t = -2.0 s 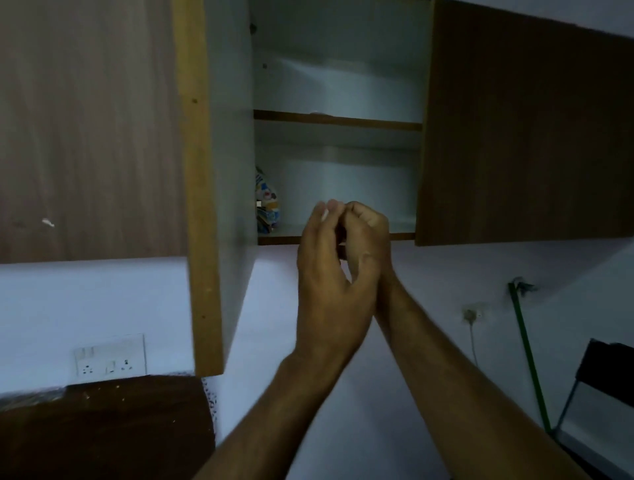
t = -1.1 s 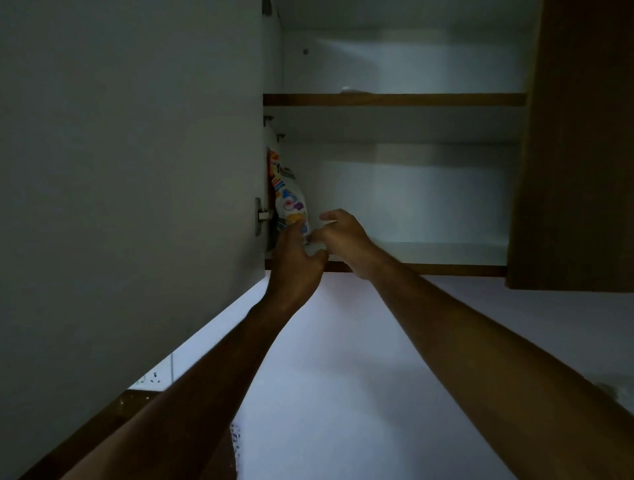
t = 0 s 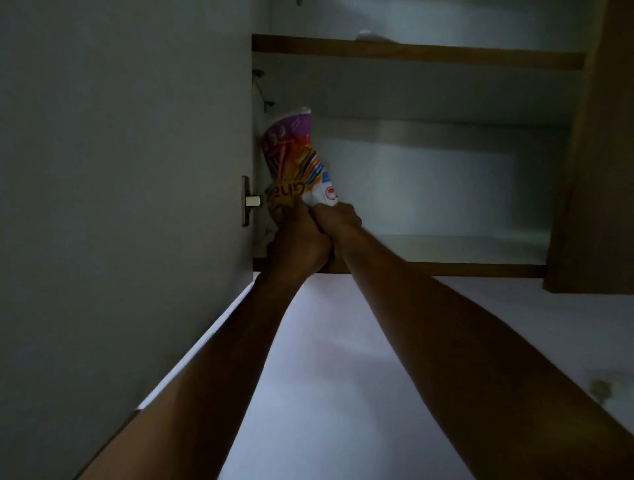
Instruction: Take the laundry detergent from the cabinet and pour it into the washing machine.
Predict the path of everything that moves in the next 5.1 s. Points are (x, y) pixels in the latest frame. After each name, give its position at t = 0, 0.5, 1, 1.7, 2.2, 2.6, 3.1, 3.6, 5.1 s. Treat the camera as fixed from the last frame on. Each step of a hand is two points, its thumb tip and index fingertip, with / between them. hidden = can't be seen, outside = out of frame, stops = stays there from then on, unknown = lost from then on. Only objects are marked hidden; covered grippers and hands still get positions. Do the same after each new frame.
colorful Ghadi detergent bag: (295, 178) (359, 175) outside hidden hidden hidden hidden hidden hidden
left hand: (323, 229)/(301, 199) (375, 213)/(317, 176) outside/(614, 257) unknown
right hand: (312, 206)/(323, 210) (385, 240)/(378, 239) outside unknown

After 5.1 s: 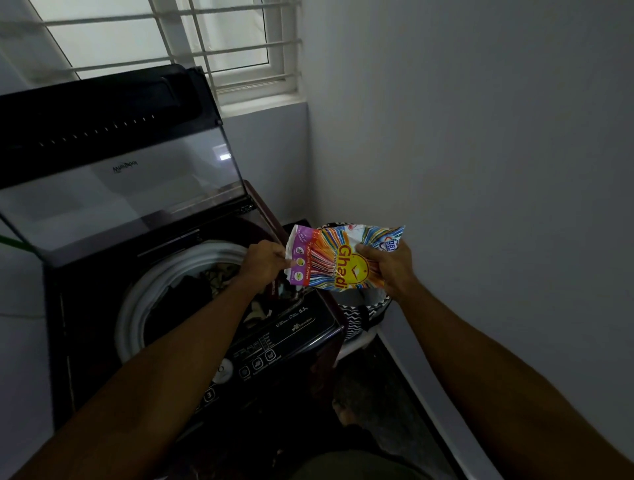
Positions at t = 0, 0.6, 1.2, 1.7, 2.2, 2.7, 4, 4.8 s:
colorful Ghadi detergent bag: (339, 256) (337, 258) (333, 257) (329, 256) (330, 250) (329, 250) (349, 245) (314, 224)
left hand: (294, 265)/(285, 267) (294, 266)/(285, 265) (294, 266)/(284, 264) (292, 266)/(284, 264) (295, 257)/(284, 258) (295, 260)/(284, 259) (328, 211)/(320, 213) (317, 183)/(315, 182)
right hand: (356, 250)/(365, 241) (359, 252)/(370, 241) (355, 248)/(371, 237) (352, 245)/(367, 234) (355, 239)/(369, 230) (353, 237)/(367, 226) (365, 251)/(363, 249) (319, 247)/(330, 208)

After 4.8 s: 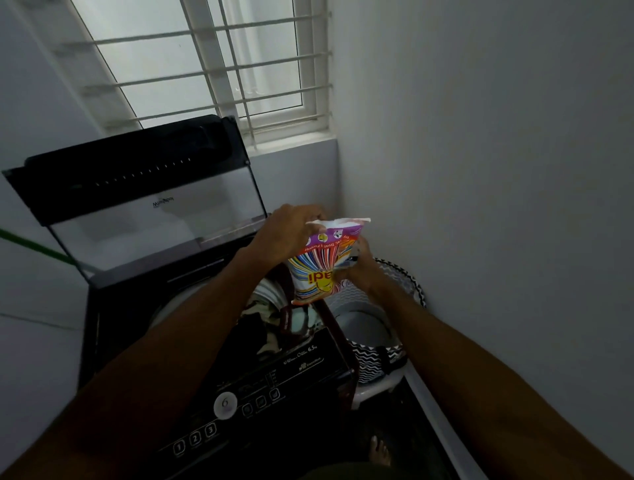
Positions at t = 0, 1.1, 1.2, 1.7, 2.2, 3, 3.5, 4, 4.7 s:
colorful Ghadi detergent bag: (325, 261) (299, 244) (292, 234) (229, 198) outside hidden hidden hidden hidden
left hand: (326, 223)/(324, 222) (277, 241)/(257, 213) (268, 234)/(249, 211) (215, 222)/(190, 203) outside unknown
right hand: (330, 284)/(344, 245) (303, 247)/(305, 249) (293, 236)/(298, 240) (231, 199)/(239, 209) outside unknown

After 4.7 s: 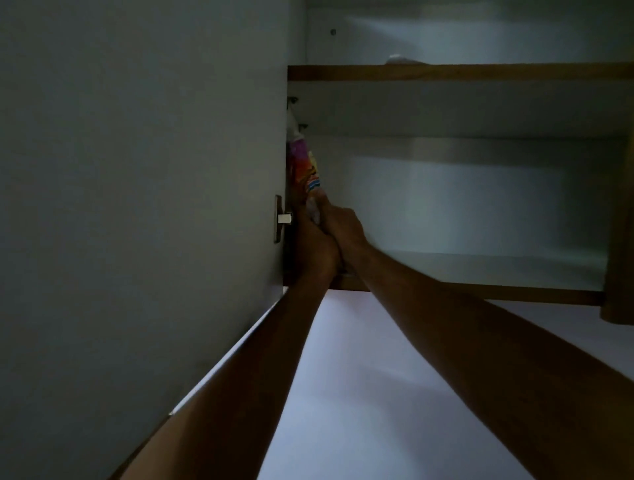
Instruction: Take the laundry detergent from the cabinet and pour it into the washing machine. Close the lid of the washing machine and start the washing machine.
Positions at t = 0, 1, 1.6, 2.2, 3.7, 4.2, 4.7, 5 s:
wooden cabinet door: (144, 203) (144, 203) (144, 203) (144, 203) (444, 96) (422, 123) (399, 145) (388, 155)
left hand: (323, 210)/(308, 200) (339, 240)/(304, 198) (393, 203)/(395, 169) unknown
right hand: (317, 192)/(312, 210) (347, 246)/(344, 248) (432, 169)/(418, 186) unknown

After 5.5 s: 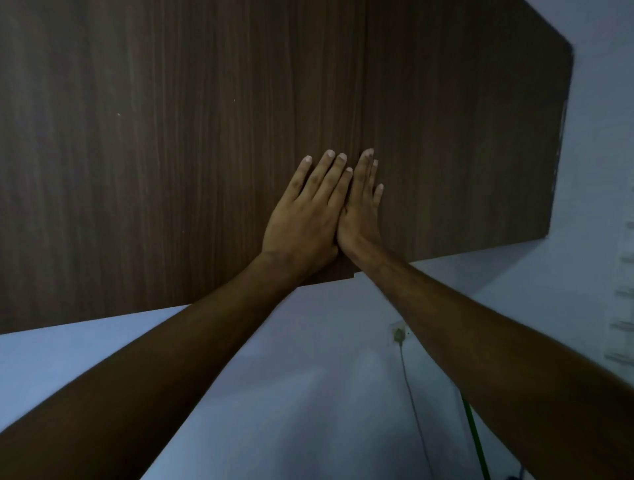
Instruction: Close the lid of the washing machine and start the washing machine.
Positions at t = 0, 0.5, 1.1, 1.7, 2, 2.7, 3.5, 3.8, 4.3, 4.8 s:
wooden cabinet door: (180, 153) (202, 167) (199, 173) (212, 168) (247, 173) (247, 173) hidden hidden hidden hidden
left hand: (357, 225)/(346, 166) (356, 226)/(348, 163) (351, 223)/(335, 158) (374, 248)/(348, 182) (396, 259)/(387, 216) (539, 318)/(548, 274) outside outside outside outside
right hand: (332, 184)/(366, 154) (324, 187)/(364, 153) (315, 180)/(352, 146) (334, 210)/(357, 171) (378, 233)/(385, 212) (545, 289)/(552, 282) outside outside outside outside

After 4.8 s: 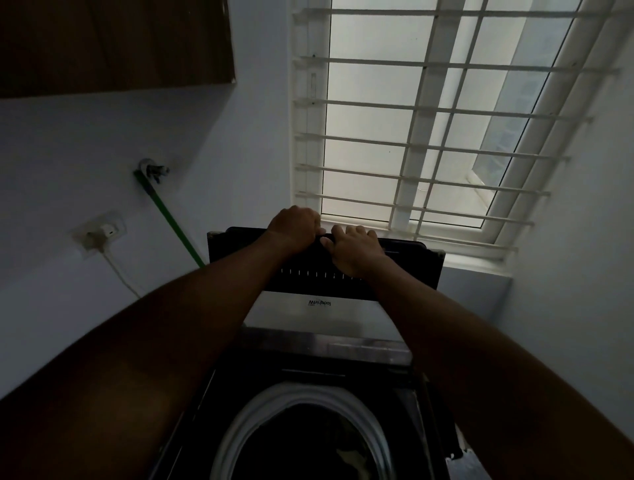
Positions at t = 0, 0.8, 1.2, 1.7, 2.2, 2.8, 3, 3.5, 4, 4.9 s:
folding glass washing machine lid: (320, 299) (315, 323) (314, 355) (307, 425) (298, 463) stops
left hand: (321, 226)/(311, 232) (318, 273)/(313, 280) (316, 328)/(305, 325) (309, 476)/(287, 445) outside outside outside outside (162, 409)/(166, 396) (104, 273)/(96, 248)
right hand: (325, 240)/(336, 234) (308, 283)/(323, 280) (306, 335)/(323, 332) (291, 479)/(328, 460) outside outside outside outside (200, 386)/(215, 375) (107, 252)/(111, 244)

